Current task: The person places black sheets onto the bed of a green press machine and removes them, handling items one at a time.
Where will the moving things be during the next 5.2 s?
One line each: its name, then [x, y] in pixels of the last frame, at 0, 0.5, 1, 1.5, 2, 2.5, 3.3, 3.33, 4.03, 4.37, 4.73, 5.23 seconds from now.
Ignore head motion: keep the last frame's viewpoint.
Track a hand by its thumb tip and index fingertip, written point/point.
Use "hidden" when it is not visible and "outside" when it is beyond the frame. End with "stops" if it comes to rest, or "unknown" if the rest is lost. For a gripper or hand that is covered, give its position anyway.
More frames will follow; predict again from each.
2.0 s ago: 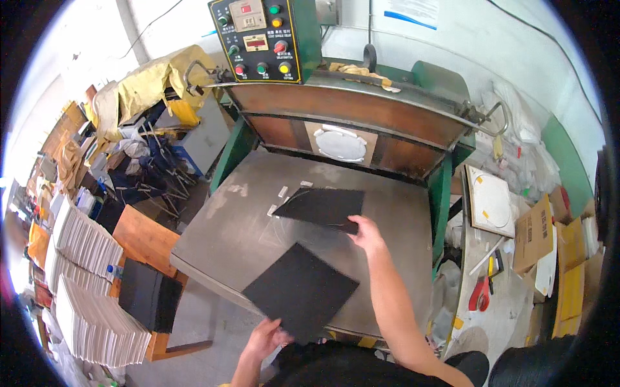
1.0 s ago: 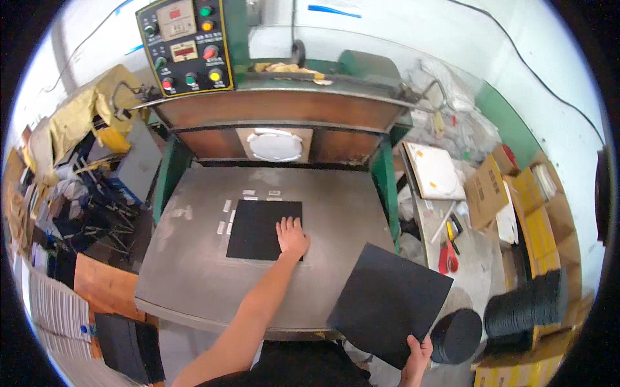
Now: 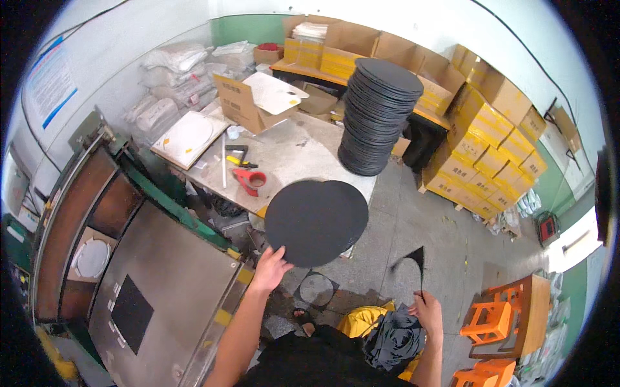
black sheet cut into a disc: [309, 223] [333, 211] [343, 216] stops
black sheet cut into a disc: [132, 313] [132, 313] hidden hidden hidden hidden [137, 316] [135, 315] [234, 267] [221, 275] [261, 300] [288, 304]
black sheet cut into a disc: outside outside outside outside outside hidden [188, 381] [186, 376] [132, 315] stops
black sheet offcut: [411, 271] [405, 328] hidden hidden hidden hidden hidden hidden hidden hidden hidden hidden
left hand: [281, 250]/[283, 244] [320, 224]/[320, 224] [235, 379]/[234, 376] outside outside unknown
right hand: [416, 297]/[413, 297] [384, 329]/[393, 328] [350, 297]/[351, 296] [275, 316]/[276, 313] [295, 313]/[298, 314] [227, 366]/[226, 363] [142, 296]/[145, 296] [141, 295]/[144, 295] [255, 259]/[252, 250] [253, 284]/[246, 271] [290, 312]/[287, 304] [327, 309]/[321, 304]

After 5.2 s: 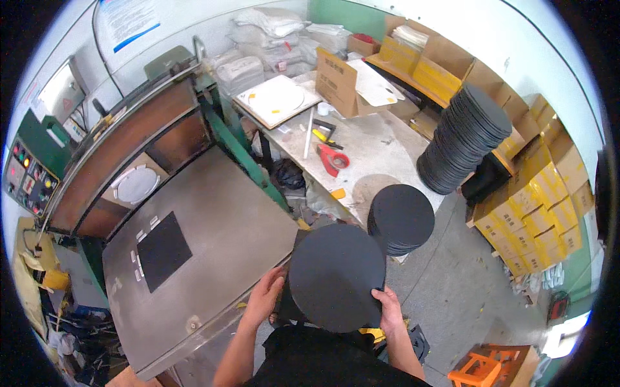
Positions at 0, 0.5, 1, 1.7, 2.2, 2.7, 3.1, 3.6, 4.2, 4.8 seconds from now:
black sheet cut into a disc: [337, 277] [395, 233] [404, 217] hidden hidden [404, 211] stops
black sheet cut into a disc: [163, 250] [163, 250] [163, 250] [163, 250] [163, 250] [163, 250] [163, 250] [157, 244] [273, 209] [289, 258]
black sheet cut into a disc: outside outside outside outside outside outside [210, 354] [202, 313] [170, 250] [163, 251]
black sheet offcut: hidden [458, 294] [469, 337] stops
left hand: [280, 281]/[281, 271] [369, 241]/[369, 229] [387, 222]/[383, 217] outside outside outside outside/[208, 382] [205, 348]/[206, 341] [180, 274]/[181, 270] [205, 224]/[193, 222]
right hand: [374, 291]/[369, 285] [456, 316]/[453, 313] [413, 358]/[423, 358] [347, 274]/[349, 276] [299, 291]/[301, 292] [246, 321]/[245, 316] [185, 229]/[196, 227] [175, 228]/[177, 228] [310, 217]/[310, 208] [332, 277]/[336, 271]

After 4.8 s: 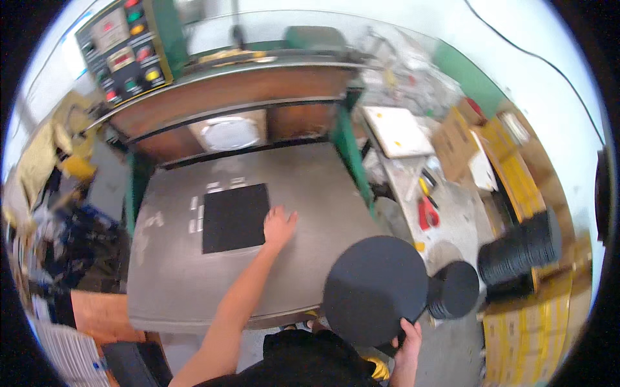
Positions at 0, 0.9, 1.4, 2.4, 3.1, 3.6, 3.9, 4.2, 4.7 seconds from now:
black sheet cut into a disc: [376, 290] [462, 278] [452, 284] hidden [455, 281] stops
black sheet cut into a disc: [235, 219] [235, 212] [235, 212] [235, 212] [235, 212] [235, 212] [239, 218] [235, 218] [296, 183]
black sheet cut into a disc: [129, 365] hidden hidden [140, 368] [158, 386] [215, 352] [243, 340] [254, 316] [238, 231]
left hand: [296, 216]/[281, 207] [449, 283]/[447, 277] [436, 292]/[434, 286] outside outside [207, 384]/[200, 372] [232, 375]/[227, 364] [244, 348]/[245, 342] [246, 253]/[246, 253]
right hand: [404, 320]/[406, 316] outside [380, 374]/[377, 377] unknown

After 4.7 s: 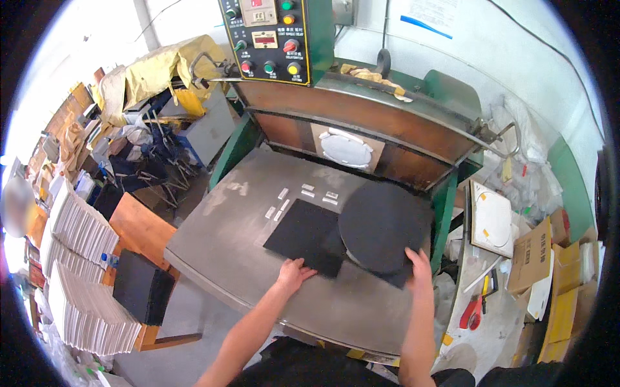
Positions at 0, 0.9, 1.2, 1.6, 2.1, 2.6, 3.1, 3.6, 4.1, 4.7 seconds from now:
black sheet cut into a disc: [382, 227] [389, 350] [384, 361] [442, 382] outside stops
black sheet cut into a disc: [137, 286] [137, 286] [137, 286] [137, 286] [137, 286] [137, 286] [143, 288] [143, 286] [148, 311] [236, 342]
left hand: [302, 259]/[303, 258] [369, 280]/[373, 273] [358, 340]/[373, 330] [423, 368]/[435, 359] [439, 386]/[444, 381] [362, 371]/[364, 363] [157, 326]/[153, 327] [147, 322]/[148, 326] [139, 334]/[136, 326] [202, 356]/[206, 342]
right hand: [409, 250]/[407, 242] outside/[393, 384] outside outside outside unknown

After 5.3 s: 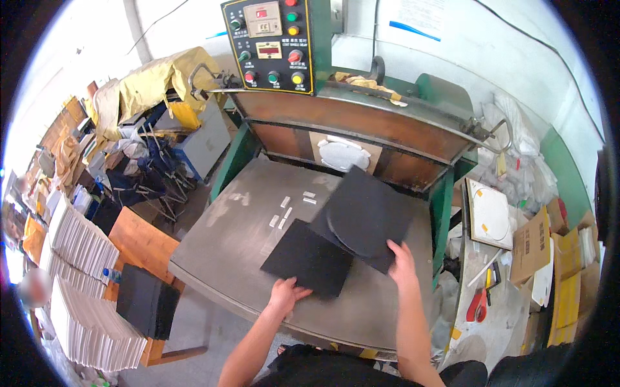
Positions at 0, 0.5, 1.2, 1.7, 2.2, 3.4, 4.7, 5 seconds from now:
black sheet cut into a disc: [363, 217] [408, 313] [404, 367] [467, 385] outside hidden outside outside
black sheet cut into a disc: [307, 257] [324, 231] [323, 236] [323, 236] hidden hidden [323, 240] [323, 236]
black square sheet: [139, 297] [139, 297] hidden hidden hidden [149, 294] [268, 342] [285, 331]
left hand: [295, 278]/[296, 277] [326, 260]/[317, 249] [380, 336]/[384, 336] [447, 373]/[454, 365] [450, 384]/[451, 377] [162, 317]/[156, 323] [234, 357]/[235, 344] [249, 351]/[251, 343]
right hand: [391, 241]/[390, 234] [418, 347]/[425, 336] outside outside outside [353, 377]/[353, 377] [354, 248]/[354, 251] [348, 240]/[347, 240]

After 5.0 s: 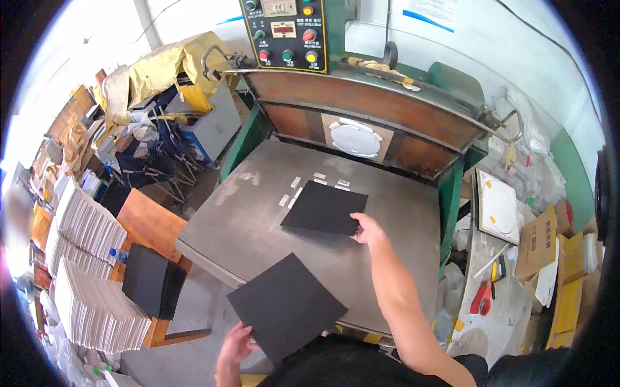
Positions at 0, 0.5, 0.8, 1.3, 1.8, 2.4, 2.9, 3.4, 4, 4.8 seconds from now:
black sheet cut into a disc: [325, 209] [422, 224] [414, 304] [408, 340] [450, 356] [467, 385] [457, 380] stops
black square sheet: [287, 307] [326, 215] [330, 215] [333, 211] stops
black square sheet: [146, 280] [146, 280] [146, 280] [146, 280] [146, 280] [146, 280] [146, 280] [151, 282] [164, 311] [241, 296]
left hand: [250, 329]/[252, 321] [317, 239]/[318, 237] [331, 243]/[324, 234] [372, 249]/[371, 237] [421, 341]/[428, 333] [450, 373]/[453, 367] [381, 350]/[383, 345] [163, 317]/[156, 320] [168, 341]/[171, 335] [206, 322]/[205, 308]
right hand: [351, 214]/[350, 215] [440, 256]/[439, 247] [432, 332]/[434, 323] [406, 378]/[413, 367] outside outside outside [366, 361]/[365, 362] [364, 364]/[366, 365] [382, 235]/[382, 235]

